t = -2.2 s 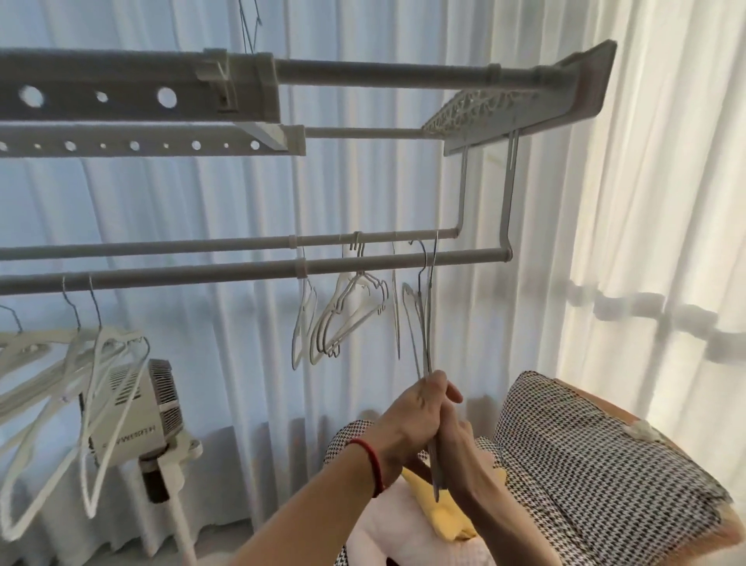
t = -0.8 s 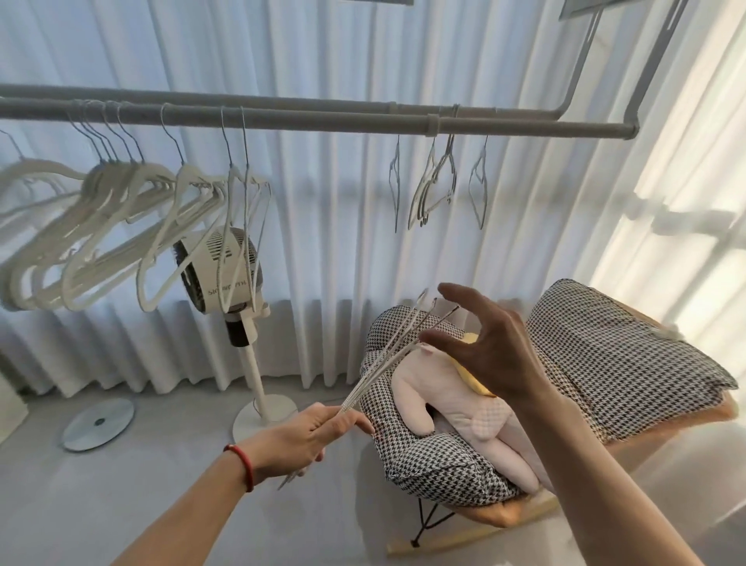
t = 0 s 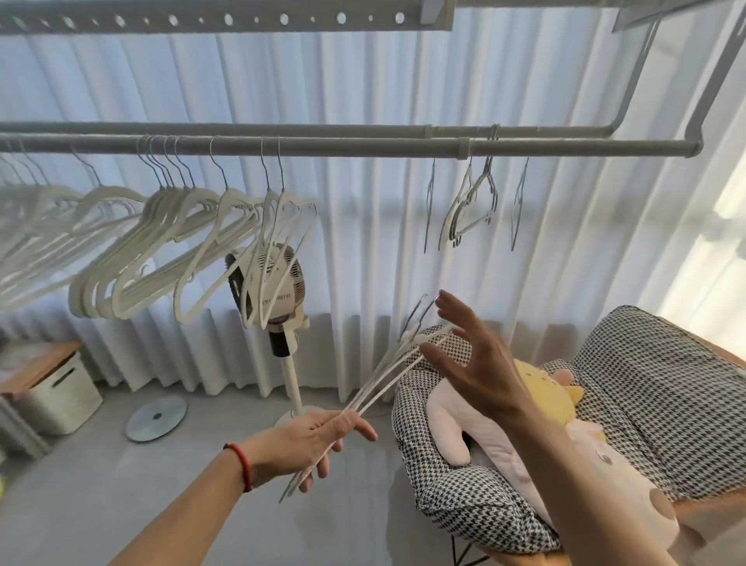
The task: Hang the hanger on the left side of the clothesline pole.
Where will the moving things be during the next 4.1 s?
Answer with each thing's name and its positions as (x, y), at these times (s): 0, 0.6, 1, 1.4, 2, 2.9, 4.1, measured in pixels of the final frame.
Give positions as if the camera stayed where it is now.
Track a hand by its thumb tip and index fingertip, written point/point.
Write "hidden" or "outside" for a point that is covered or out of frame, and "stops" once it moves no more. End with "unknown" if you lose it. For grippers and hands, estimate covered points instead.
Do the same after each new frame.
pair of white plastic hangers: (367, 397) (343, 375) (338, 265) (323, 241) (320, 252) (325, 246) (325, 246)
left hand: (361, 409)/(378, 437) (343, 381)/(361, 404) (341, 254)/(368, 288) (322, 219)/(343, 259) (319, 220)/(324, 271) (457, 192)/(434, 211) (439, 205)/(449, 212)
right hand: (424, 344)/(443, 292) (400, 302)/(421, 272) (377, 254)/(375, 250) (387, 270)/(379, 270) (384, 303)/(377, 302) (496, 219)/(487, 209) (502, 220)/(493, 213)

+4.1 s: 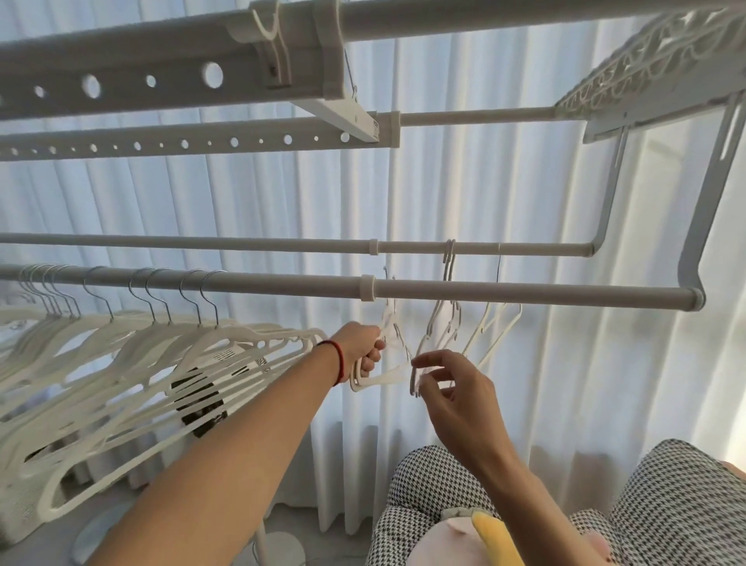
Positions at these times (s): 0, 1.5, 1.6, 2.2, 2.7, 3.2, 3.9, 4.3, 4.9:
pair of white plastic hangers: (382, 350) outside outside (243, 528) (246, 418) (279, 418) (257, 375) stops
pair of metal wire hangers: (436, 333) (436, 333) (436, 333) (436, 333) (436, 333) (436, 333) (431, 336) (400, 338) (385, 325)
left hand: (373, 336)/(380, 348) outside outside (250, 429)/(264, 454) (228, 343)/(236, 360) (248, 346)/(234, 340) (433, 350)/(426, 354) (403, 344)/(399, 352) (388, 318)/(385, 327)
right hand: (428, 376)/(413, 367) outside outside (209, 472)/(213, 488) (205, 358)/(197, 387) (306, 371)/(316, 372) (467, 368)/(462, 352) (447, 382)/(439, 369) (396, 439)/(378, 433)

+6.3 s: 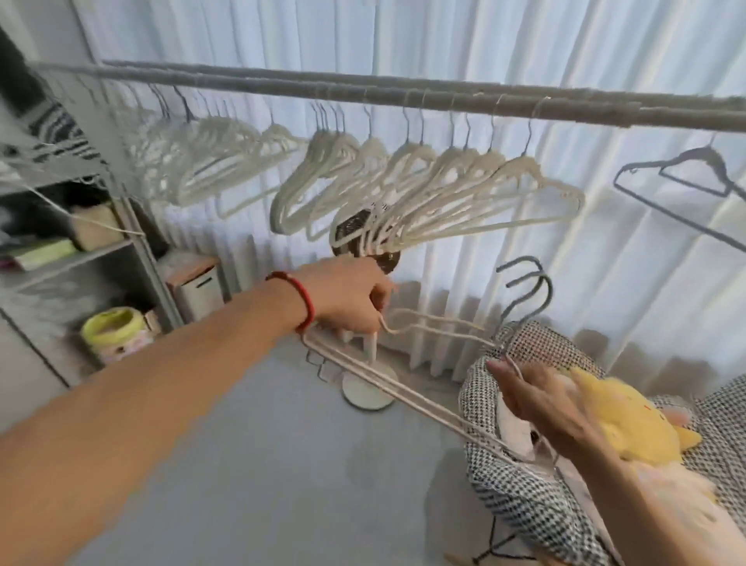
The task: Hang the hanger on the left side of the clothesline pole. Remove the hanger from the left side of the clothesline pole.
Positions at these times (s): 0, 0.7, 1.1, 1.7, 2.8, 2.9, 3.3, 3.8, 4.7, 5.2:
pair of metal wire hangers: (437, 373) (71, 355) (45, 287) (51, 196) (150, 157) (148, 152) (141, 133) (150, 150) hidden hidden
left hand: (367, 320)/(375, 317) (61, 352)/(76, 355) (64, 276)/(89, 295) (101, 229)/(103, 240) (77, 197)/(87, 197) (71, 201)/(82, 201) (57, 210)/(70, 212) (67, 214)/(78, 215) (142, 231)/(165, 217) (543, 262)/(561, 244)
right hand: (492, 352)/(517, 402) (75, 335)/(84, 358) (16, 260)/(18, 290) (68, 170)/(57, 181) (159, 125)/(151, 137) (157, 123)/(148, 134) (147, 100)/(138, 109) (159, 122)/(151, 137) (220, 247)/(228, 229) (570, 296)/(576, 281)

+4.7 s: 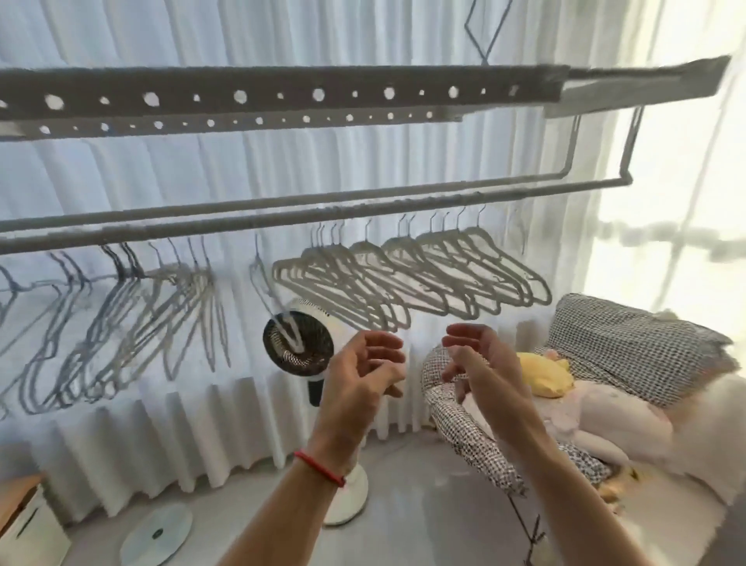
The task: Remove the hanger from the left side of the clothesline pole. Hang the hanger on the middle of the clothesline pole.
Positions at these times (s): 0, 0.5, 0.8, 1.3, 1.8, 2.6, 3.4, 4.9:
single white plastic hanger: (516, 228) (516, 228) (516, 228) (524, 229) (506, 218) (538, 292) (502, 260) hidden
left hand: (402, 370)/(401, 350) (624, 270)/(615, 260) (581, 239)/(568, 229) (539, 232)/(517, 220) (528, 230)/(521, 229) (545, 288)/(509, 265) (531, 231)/(528, 246) (255, 467)/(222, 450)
right hand: (454, 351)/(450, 334) (628, 283)/(618, 276) (591, 258)/(595, 251) (535, 205)/(526, 236) (519, 210)/(515, 223) (594, 262)/(573, 292) (560, 262)/(554, 262) (278, 418)/(256, 410)

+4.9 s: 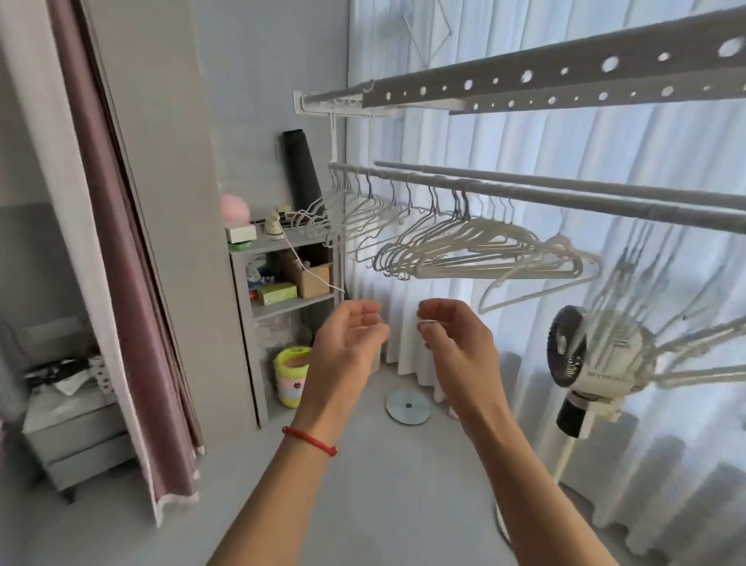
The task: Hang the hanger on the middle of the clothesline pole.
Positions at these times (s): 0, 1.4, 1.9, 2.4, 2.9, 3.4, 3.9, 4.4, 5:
metal wire hanger: hidden (295, 184) (310, 190) (303, 194) stops
left hand: (385, 326)/(384, 309) (291, 210)/(293, 204) (317, 198)/(321, 198) (319, 195)/(316, 201) (313, 192)/(313, 198) (313, 193)/(316, 197) (315, 194)/(320, 195) (320, 196)/(324, 196) (320, 199)/(324, 197)
right hand: (428, 326)/(419, 309) (297, 203)/(297, 193) (311, 195)/(316, 190) (319, 198)/(325, 202) (313, 194)/(316, 200) (313, 196)/(312, 201) (318, 192)/(322, 190) (324, 201)/(329, 203) (321, 201)/(323, 202)

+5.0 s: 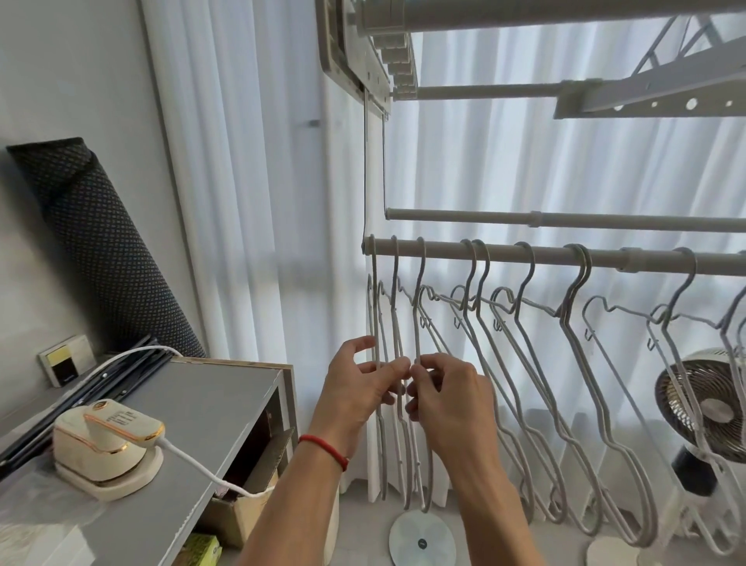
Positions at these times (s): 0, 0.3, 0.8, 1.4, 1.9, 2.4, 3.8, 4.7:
metal wire hanger: (480, 373) (480, 373) (480, 373) (460, 389) (437, 385) (467, 380) stops
metal wire hanger: (501, 379) (501, 379) (501, 379) (501, 379) (501, 379) (501, 379) (493, 384) (486, 386)
metal wire hanger: (539, 385) (539, 385) (539, 385) (539, 385) (539, 385) (539, 385) (547, 389) (510, 389)
left hand: (410, 358)/(379, 337) (410, 360)/(382, 338) (390, 328)/(359, 302) (389, 332)/(382, 304) (382, 342)/(377, 311) (428, 326)/(440, 311) (491, 309)/(497, 296) (488, 315)/(493, 301)
right hand: (417, 362)/(412, 360) (421, 358)/(413, 361) (463, 341)/(464, 327) (465, 360)/(463, 370) (438, 359)/(434, 372) (511, 342)/(514, 327) (543, 343)/(546, 327) (511, 355)/(510, 382)

